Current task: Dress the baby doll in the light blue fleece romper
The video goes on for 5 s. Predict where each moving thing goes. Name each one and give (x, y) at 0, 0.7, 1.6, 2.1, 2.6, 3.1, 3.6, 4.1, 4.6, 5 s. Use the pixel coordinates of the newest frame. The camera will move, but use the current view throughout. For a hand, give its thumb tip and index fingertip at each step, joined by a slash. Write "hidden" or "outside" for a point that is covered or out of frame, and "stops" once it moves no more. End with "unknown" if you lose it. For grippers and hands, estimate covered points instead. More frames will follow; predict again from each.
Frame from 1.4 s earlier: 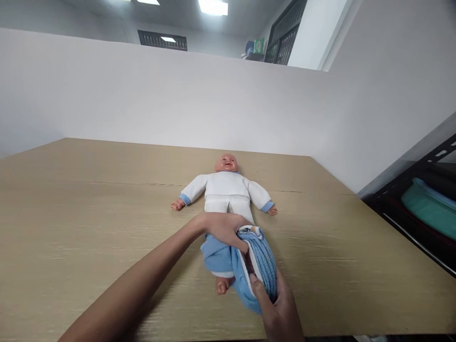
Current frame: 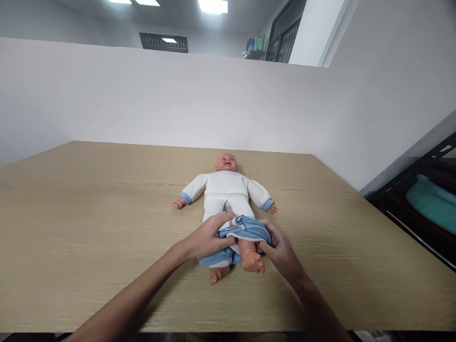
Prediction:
light blue fleece romper: (235, 237) (232, 228) (227, 221) (224, 228) (224, 227) (223, 226) (222, 228) (221, 225) (222, 223) (225, 226)
left hand: (233, 240)/(237, 233) (217, 211)/(214, 210) (214, 188)/(210, 193) (206, 194)/(208, 198) (206, 198)/(204, 203) (201, 202)/(204, 204) (201, 200)/(203, 199) (203, 194)/(204, 197) unknown
right hand: (257, 242)/(253, 230) (247, 205)/(246, 207) (247, 194)/(250, 197) (245, 200)/(242, 201) (246, 195)/(241, 195) unknown

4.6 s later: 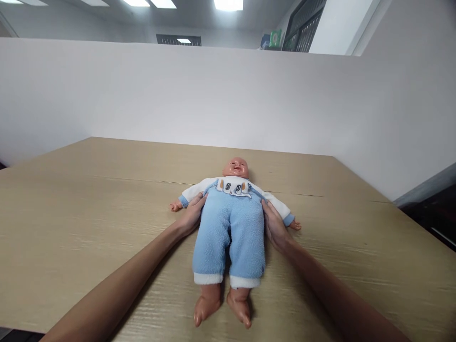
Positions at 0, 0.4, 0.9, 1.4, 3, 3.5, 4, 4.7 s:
light blue fleece romper: (230, 227) (234, 231) (236, 231) (234, 231) (233, 231) (234, 231) (235, 234) (237, 234)
right hand: (261, 200)/(257, 196) (263, 199)/(260, 197) (257, 182)/(259, 191) unknown

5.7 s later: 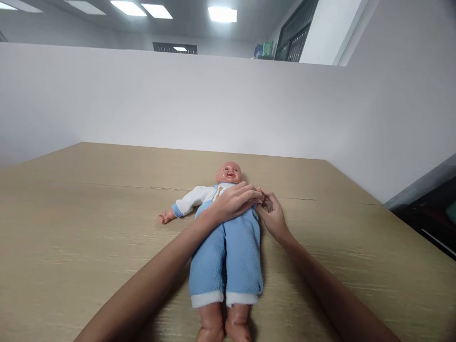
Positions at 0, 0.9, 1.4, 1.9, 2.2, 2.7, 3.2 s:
left hand: (258, 202)/(262, 201) (252, 192)/(246, 198) (244, 185)/(241, 189) (244, 190)/(241, 186) (247, 190)/(243, 187) (218, 187)/(218, 186) (203, 204)/(201, 212)

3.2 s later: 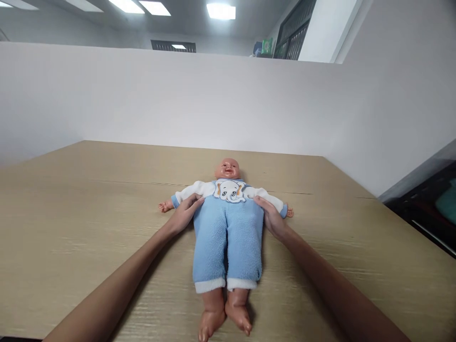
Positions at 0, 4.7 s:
baby doll in white outfit: (228, 209) (213, 202)
light blue fleece romper: (228, 230) (210, 223)
left hand: (204, 199)/(202, 206) (219, 160)/(221, 159)
right hand: (255, 198)/(252, 201) (256, 208)/(255, 207)

